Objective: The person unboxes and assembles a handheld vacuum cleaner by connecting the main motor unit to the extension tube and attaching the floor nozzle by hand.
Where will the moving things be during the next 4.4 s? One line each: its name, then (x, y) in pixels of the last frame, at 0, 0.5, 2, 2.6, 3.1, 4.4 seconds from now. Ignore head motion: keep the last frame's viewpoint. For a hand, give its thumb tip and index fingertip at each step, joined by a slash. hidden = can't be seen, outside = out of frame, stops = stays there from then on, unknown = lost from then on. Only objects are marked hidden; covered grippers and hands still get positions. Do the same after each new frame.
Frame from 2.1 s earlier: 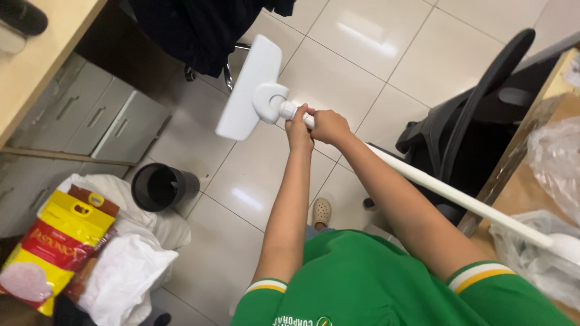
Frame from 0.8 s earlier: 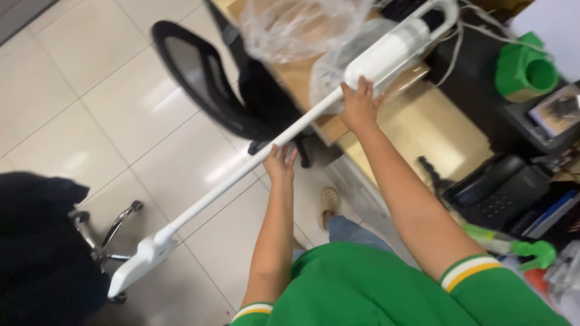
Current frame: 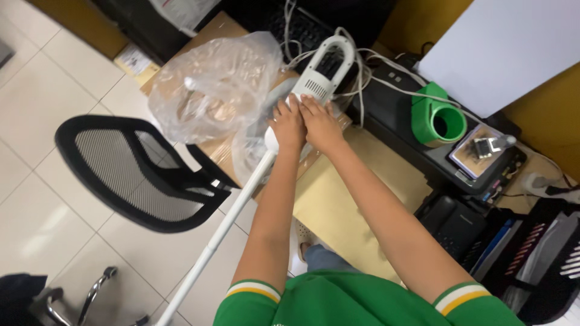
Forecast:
white stick vacuum cleaner: (292, 116) (286, 129) (266, 301) (264, 296) outside outside
grey power cord: (362, 68) (362, 68) (362, 68) (362, 68) (362, 68) (343, 189)
left hand: (300, 113)/(290, 93) (300, 151)/(282, 103) (277, 307)/(254, 273) (276, 276)/(285, 270) (260, 295)/(277, 289) (321, 314)/(329, 310)
right hand: (311, 126)/(300, 103) (323, 98)/(314, 84) (268, 312)/(271, 283) (268, 278)/(277, 269) (273, 320)/(277, 309) (355, 307)/(346, 301)

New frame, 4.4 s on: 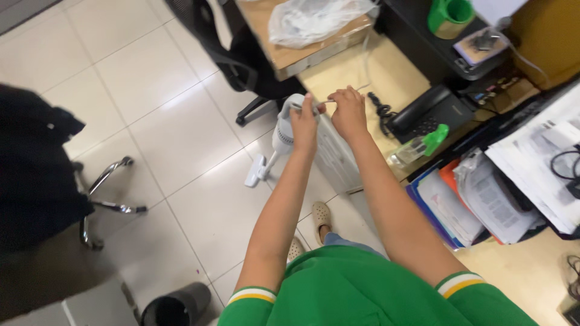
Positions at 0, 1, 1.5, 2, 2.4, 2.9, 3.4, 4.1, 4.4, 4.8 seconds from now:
white stick vacuum cleaner: (285, 134) (294, 136) (283, 126) (292, 122) (290, 114) (293, 79) (286, 49) (270, 28) (268, 10) (268, 10)
grey power cord: (349, 92) (307, 91) (313, 89) (306, 77) (296, 88) (294, 58) (292, 54) (298, 63) (305, 51) outside
left hand: (308, 98)/(315, 106) (304, 98)/(316, 93) (304, 99)/(307, 95) (315, 82)/(313, 73) (311, 70)/(321, 72) (324, 41)/(317, 26) (320, 10)/(306, 15) (302, 8)/(297, 26) outside outside
right hand: (337, 105)/(331, 97) (322, 77)/(320, 69) (328, 74)/(329, 72) (293, 66)/(292, 66) (335, 74)/(327, 67) (327, 38)/(330, 32) (315, 9)/(321, 10) outside outside outside

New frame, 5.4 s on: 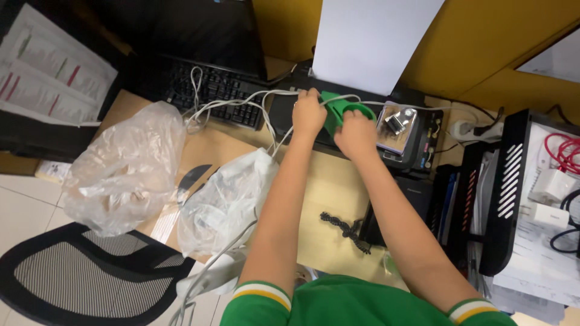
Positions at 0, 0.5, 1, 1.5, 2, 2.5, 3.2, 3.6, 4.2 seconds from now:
grey power cord: (285, 93) (280, 105) (284, 115) (282, 114) (317, 120) (317, 160) (296, 193) (281, 166) (264, 170)
white plastic bag: (227, 201) (227, 201) (227, 201) (227, 201) (227, 201) (227, 201) (227, 201) (227, 201) (206, 172)
green tape dispenser: (346, 112) (361, 84) (338, 90) (325, 91) (332, 98) stops
left hand: (317, 105)/(317, 97) (311, 106)/(310, 104) (317, 122)/(320, 117) (324, 119)/(319, 118) (370, 111)/(362, 110) (361, 179)/(366, 160) (275, 207)/(274, 207) (270, 180)/(265, 173) (196, 159)/(197, 160)
right hand: (341, 128)/(347, 121) (360, 101)/(372, 91) (338, 105)/(341, 95) (339, 104)/(341, 96) (387, 103)/(389, 99) (384, 151)/(388, 160) (305, 212)/(302, 196) (283, 181)/(285, 178) (248, 190)/(244, 168)

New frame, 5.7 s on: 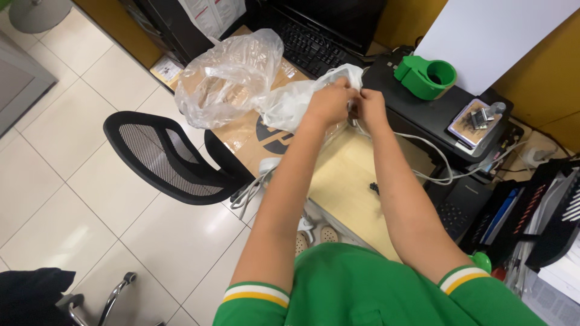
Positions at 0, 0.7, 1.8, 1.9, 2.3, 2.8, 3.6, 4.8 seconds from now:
grey power cord: (358, 122) (360, 118) (358, 105) (359, 111) (371, 103) (363, 134) (374, 141) (371, 140)
white plastic bag: (304, 100) (302, 103) (302, 120) (298, 119) (311, 108) (312, 109) (319, 105) (324, 112)
left hand: (344, 103)/(354, 98) (359, 98)/(358, 100) (348, 118)/(350, 113) (346, 123)/(349, 118) (362, 106)/(367, 98) (351, 72)/(340, 82) (371, 110)/(365, 105) (374, 104)/(371, 105)
right hand: (352, 93)/(352, 101) (361, 85)/(365, 90) (351, 126)/(359, 119) (345, 147)/(357, 128) (372, 106)/(372, 99) (359, 116)/(359, 114) (378, 105)/(378, 105) (384, 106)/(377, 108)

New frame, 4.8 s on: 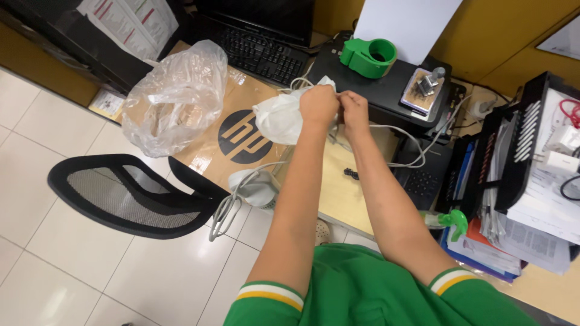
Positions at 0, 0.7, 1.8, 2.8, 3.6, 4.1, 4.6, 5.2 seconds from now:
white stick vacuum cleaner: (256, 190) (256, 190) (256, 190) (301, 248) (284, 305) outside outside (280, 300)
grey power cord: (337, 131) (339, 117) (328, 97) (328, 97) (304, 317) outside (294, 312) (311, 309)
white plastic bag: (285, 115) (282, 114) (201, 107) (262, 81) stops
left hand: (331, 97)/(328, 98) (313, 77)/(312, 71) (214, 117)/(176, 82) (247, 192)/(246, 195) (271, 298)/(275, 286) outside/(258, 319) outside (283, 306)/(271, 302)
right hand: (341, 96)/(335, 100) (342, 77)/(347, 91) (217, 115)/(220, 111) (280, 229)/(286, 220) (278, 306)/(268, 299) outside (285, 295)/(286, 284) (277, 303)/(276, 298)

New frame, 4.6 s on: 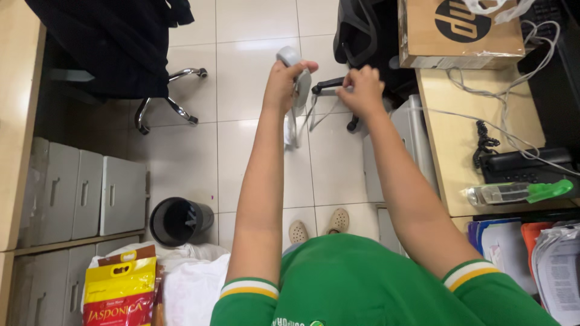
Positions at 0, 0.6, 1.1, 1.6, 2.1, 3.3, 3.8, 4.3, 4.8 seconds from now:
white stick vacuum cleaner: (299, 89) (318, 104) (320, 95) (320, 96) (335, 83) (249, 40) outside outside outside
grey power cord: (326, 109) (322, 136) (321, 145) stops
left hand: (303, 66)/(310, 66) (313, 111)/(310, 100) (314, 102)/(307, 85) (310, 98)/(306, 89) (329, 84)/(326, 71) (261, 32)/(260, 32) outside outside outside
right hand: (337, 90)/(347, 86) (320, 96)/(320, 97) (320, 97)/(322, 92) (322, 97)/(325, 91) (338, 82)/(330, 74) (261, 25)/(263, 14) outside outside outside

